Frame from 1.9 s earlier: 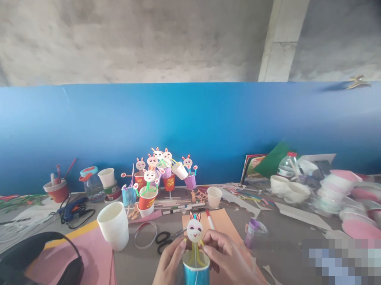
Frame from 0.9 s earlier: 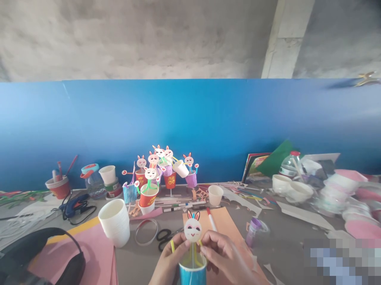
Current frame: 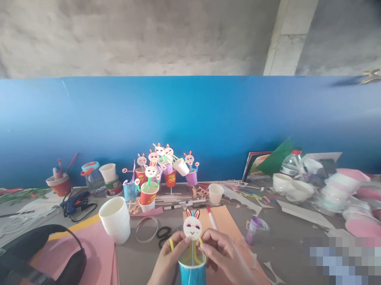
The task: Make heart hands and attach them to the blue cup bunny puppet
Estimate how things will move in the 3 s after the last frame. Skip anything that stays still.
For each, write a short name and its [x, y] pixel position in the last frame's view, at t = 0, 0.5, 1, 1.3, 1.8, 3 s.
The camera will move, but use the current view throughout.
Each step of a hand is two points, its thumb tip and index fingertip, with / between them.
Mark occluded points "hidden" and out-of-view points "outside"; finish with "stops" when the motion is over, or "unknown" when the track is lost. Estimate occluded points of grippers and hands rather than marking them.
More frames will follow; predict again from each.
blue cup bunny puppet: [192, 265] [191, 262] [189, 255] [186, 255] [171, 258] [183, 227]
left hand: [190, 237]/[192, 243] [187, 235]/[188, 243] [182, 226]/[189, 224] [183, 229]/[179, 215] [167, 228]/[163, 226] [200, 250]/[203, 252]
right hand: [199, 242]/[205, 253] [201, 240]/[201, 248] [198, 253]/[196, 244] [204, 240]/[199, 227] [219, 259]/[206, 259] [205, 260]/[204, 246]

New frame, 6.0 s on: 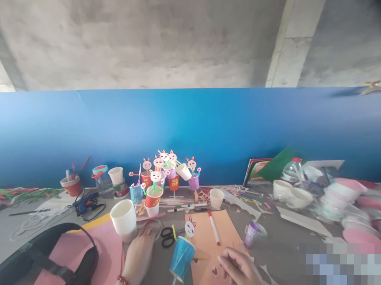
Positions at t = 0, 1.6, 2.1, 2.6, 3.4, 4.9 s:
roll of double-sided tape: [152, 228] [196, 248] [192, 238] [189, 238] [189, 241] [156, 253]
left hand: [148, 240]/[157, 237] [194, 266]/[193, 266] [190, 251]/[200, 256] [190, 251]/[197, 254] [188, 249]/[198, 254] [169, 249]/[171, 238]

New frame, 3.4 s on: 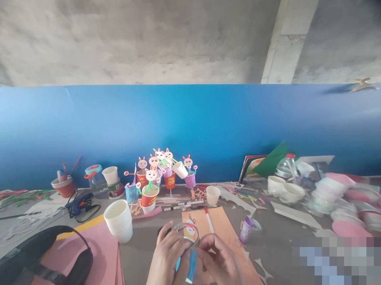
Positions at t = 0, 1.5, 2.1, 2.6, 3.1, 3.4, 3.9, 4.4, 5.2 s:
roll of double-sided tape: [185, 239] [152, 253] stops
round paper cutout with red heart: [212, 268] [212, 268] [212, 268] [212, 268] [213, 268] [207, 260] [204, 261] [199, 258] [199, 262]
small white strip of tape: hidden hidden hidden hidden hidden [211, 232] [209, 229] [206, 260] [201, 261]
left hand: [184, 247]/[194, 251] [166, 247]/[168, 236] [188, 260]/[195, 263] [190, 266]/[199, 272] [189, 263]/[197, 270] [198, 266]/[204, 256] [203, 265]/[205, 255] [195, 267]/[197, 250] [194, 275]/[199, 255]
right hand: [198, 246]/[202, 256] [225, 281]/[207, 255] [218, 275]/[207, 250] [225, 281]/[207, 249] [215, 270]/[208, 245] [209, 257]/[212, 238] [210, 256]/[211, 237] [214, 257]/[214, 267] [207, 258]/[207, 266]

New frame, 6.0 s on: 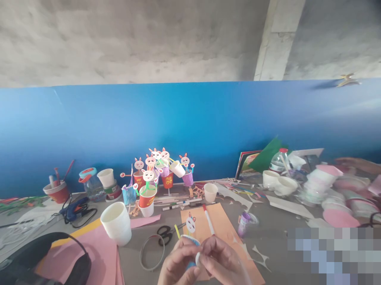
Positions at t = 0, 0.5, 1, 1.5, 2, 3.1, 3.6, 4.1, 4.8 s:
round paper cutout with red heart: [198, 259] [197, 254] [195, 258] [195, 258] [198, 257] [195, 235] [193, 234] [194, 238] [195, 246]
left hand: [195, 274]/[200, 252] [196, 254]/[195, 263] [196, 254]/[193, 266] [195, 255]/[193, 266] [198, 252]/[196, 267] [194, 235]/[191, 246] [190, 237]/[189, 247] [191, 241]/[190, 252] [191, 249]/[192, 261]

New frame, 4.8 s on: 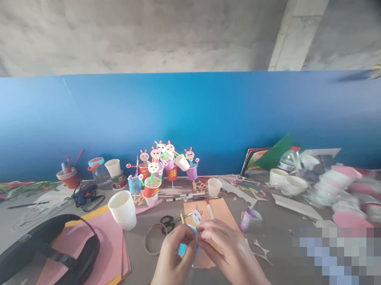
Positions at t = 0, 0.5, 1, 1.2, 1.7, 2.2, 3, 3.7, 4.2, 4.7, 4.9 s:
blue cup bunny puppet: [187, 243] [187, 243] [187, 243] [187, 243] [187, 243] [187, 243] [187, 243] [187, 243] [187, 243] [200, 247] [203, 223]
round paper cutout with red heart: [198, 237] [198, 239] [198, 240] [198, 242] [198, 242] [198, 243] [195, 247] [197, 243] [196, 244] [196, 247] [199, 252]
left hand: [194, 239]/[194, 250] [194, 242]/[195, 255] [193, 247]/[194, 259] [193, 247]/[193, 260] [194, 249]/[196, 263] [192, 248]/[194, 261] [189, 242]/[191, 260] [191, 243]/[195, 258] [190, 243]/[194, 258] [191, 244]/[191, 258] [193, 253]/[193, 262]
right hand: [203, 238]/[201, 245] [204, 243]/[201, 245] [203, 244]/[203, 253] [203, 246]/[205, 255] [203, 246]/[205, 256] [208, 247]/[202, 255] [226, 238]/[226, 246] unknown

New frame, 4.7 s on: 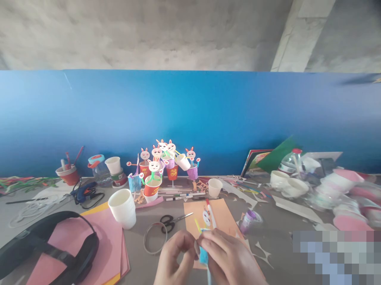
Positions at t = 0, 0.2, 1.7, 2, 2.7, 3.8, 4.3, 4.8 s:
blue cup bunny puppet: [204, 249] [208, 225] hidden [190, 236] [184, 239] [187, 237] [196, 250] [211, 247]
round paper cutout with red heart: [197, 248] [199, 253] hidden hidden [184, 224] hidden [210, 214] [215, 212]
left hand: [192, 245]/[192, 259] [194, 253]/[194, 263] unknown

